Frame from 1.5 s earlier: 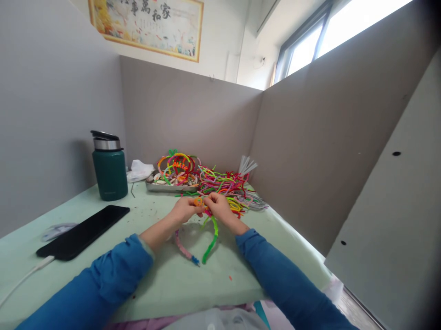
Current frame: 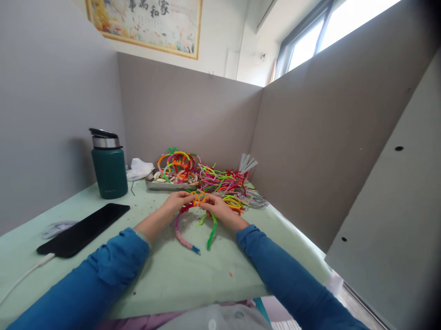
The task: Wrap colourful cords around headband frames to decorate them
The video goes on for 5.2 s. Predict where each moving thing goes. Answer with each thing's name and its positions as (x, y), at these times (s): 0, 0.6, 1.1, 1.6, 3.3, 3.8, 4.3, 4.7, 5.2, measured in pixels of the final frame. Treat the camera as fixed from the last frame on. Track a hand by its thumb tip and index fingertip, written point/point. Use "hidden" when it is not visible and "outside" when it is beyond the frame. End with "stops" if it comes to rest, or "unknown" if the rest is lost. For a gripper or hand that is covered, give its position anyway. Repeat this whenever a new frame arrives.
right hand: (200, 205)/(202, 205) (199, 204)/(203, 206) (198, 205)/(202, 206) (203, 197)/(204, 201) stops

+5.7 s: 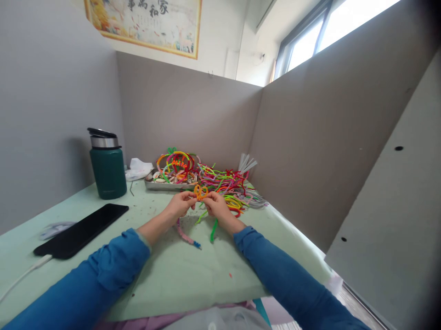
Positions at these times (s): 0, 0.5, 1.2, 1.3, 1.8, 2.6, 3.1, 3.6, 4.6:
multicolour wrapped headband with orange loops: (198, 203) (198, 204) (198, 212) (199, 212) (197, 205) (198, 204) (195, 202) (195, 202) (202, 197)
left hand: (202, 199)/(198, 199) (202, 199)/(198, 201) (205, 205)/(202, 210) (206, 206)/(202, 212) (202, 196)/(199, 202) (199, 196)/(198, 201) (200, 197)/(194, 201) (200, 200)/(193, 203) (193, 196)/(194, 199)
right hand: (202, 198)/(205, 200) (200, 200)/(203, 202) (201, 197)/(204, 202) (202, 197)/(206, 203) (200, 200)/(204, 203) (204, 194)/(206, 200) (199, 201)/(202, 203) (198, 202)/(202, 205) (212, 190)/(210, 197)

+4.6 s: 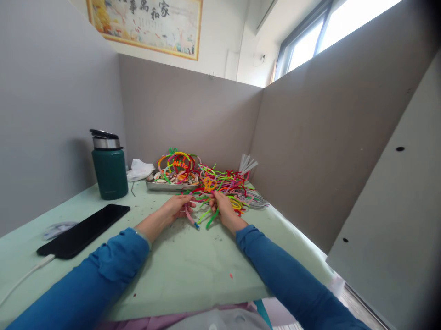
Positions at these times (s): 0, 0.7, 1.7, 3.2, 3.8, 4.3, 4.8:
multicolour wrapped headband with orange loops: (203, 197) (193, 201) (195, 203) (196, 209) (193, 202) (198, 188) (189, 192)
left hand: (194, 196)/(195, 199) (196, 194)/(193, 197) (199, 198)/(196, 201) (198, 205)/(199, 206) (193, 197)/(192, 199) (190, 187)/(190, 190) (191, 187)/(187, 196)
right hand: (213, 191)/(211, 198) (203, 197)/(201, 204) (200, 200)/(201, 202) (198, 203)/(201, 206) (203, 199)/(205, 202) (212, 189)/(211, 193) (205, 195)/(203, 200)

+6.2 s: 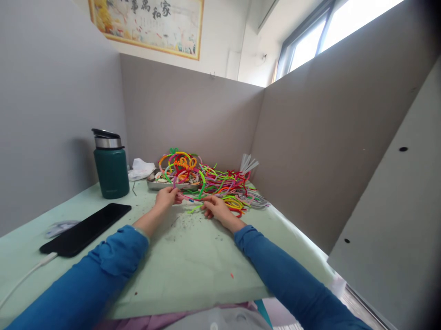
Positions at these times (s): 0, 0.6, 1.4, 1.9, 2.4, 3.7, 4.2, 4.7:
multicolour wrapped headband with orange loops: (187, 172) (194, 179) (181, 165) stops
lime green pipe cleaner: (196, 211) (196, 211) (196, 211) (196, 205) (202, 189) (206, 193) (210, 196) (210, 196)
left hand: (182, 189)/(181, 192) (186, 192)/(185, 197) (193, 200)/(191, 204) (198, 210)/(196, 215) (196, 197)/(197, 204) (204, 210)/(194, 221) (205, 216)/(193, 221) (204, 217)/(193, 221)
right hand: (205, 203)/(203, 200) (203, 198)/(206, 204) (197, 210)/(196, 211) (202, 209)/(201, 209) (200, 206)/(196, 204) (210, 195)/(211, 204) (250, 195)/(251, 200) (255, 189)/(256, 195)

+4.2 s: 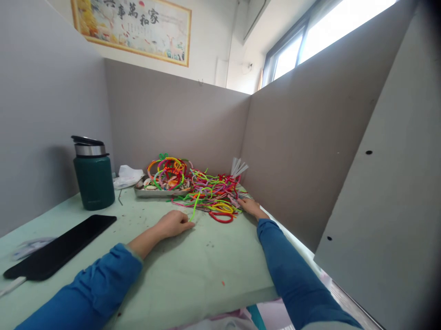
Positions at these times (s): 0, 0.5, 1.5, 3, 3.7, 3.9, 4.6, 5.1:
lime green pipe cleaner: (196, 204) (196, 205) (196, 205) (197, 205) (196, 205) (196, 204) (191, 195) (192, 203)
bare grey headband frame: hidden hidden hidden hidden (240, 188) (239, 185) (212, 184) (189, 220)
left hand: (194, 224)/(183, 229) (194, 224)/(183, 230) (193, 224)/(183, 229) (193, 224)/(182, 230) (193, 224)/(182, 230) (193, 224)/(182, 230) (188, 205)/(187, 217) (188, 206)/(187, 215)

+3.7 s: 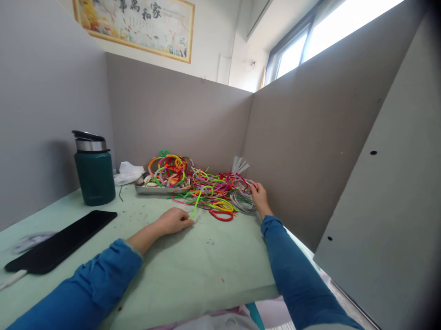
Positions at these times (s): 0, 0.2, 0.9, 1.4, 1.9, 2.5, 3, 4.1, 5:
lime green pipe cleaner: (197, 203) (197, 202) (192, 192) (193, 200) (196, 200) (198, 200) (189, 202) stops
bare grey headband frame: (241, 186) (240, 183) (214, 182) (190, 217) (193, 218) (188, 214) stops
bare grey headband frame: hidden hidden hidden (201, 211) (222, 204) (242, 198) hidden hidden hidden
left hand: (193, 222)/(183, 227) (193, 222)/(183, 227) (189, 202)/(187, 214) (189, 203)/(188, 212) (190, 203)/(189, 212) (188, 203)/(186, 213) (189, 202)/(188, 210) (190, 209)/(184, 214) (190, 212)/(186, 213)
right hand: (251, 186)/(250, 189) (252, 183)/(251, 186) (228, 183)/(225, 187) (204, 199)/(203, 201) unknown

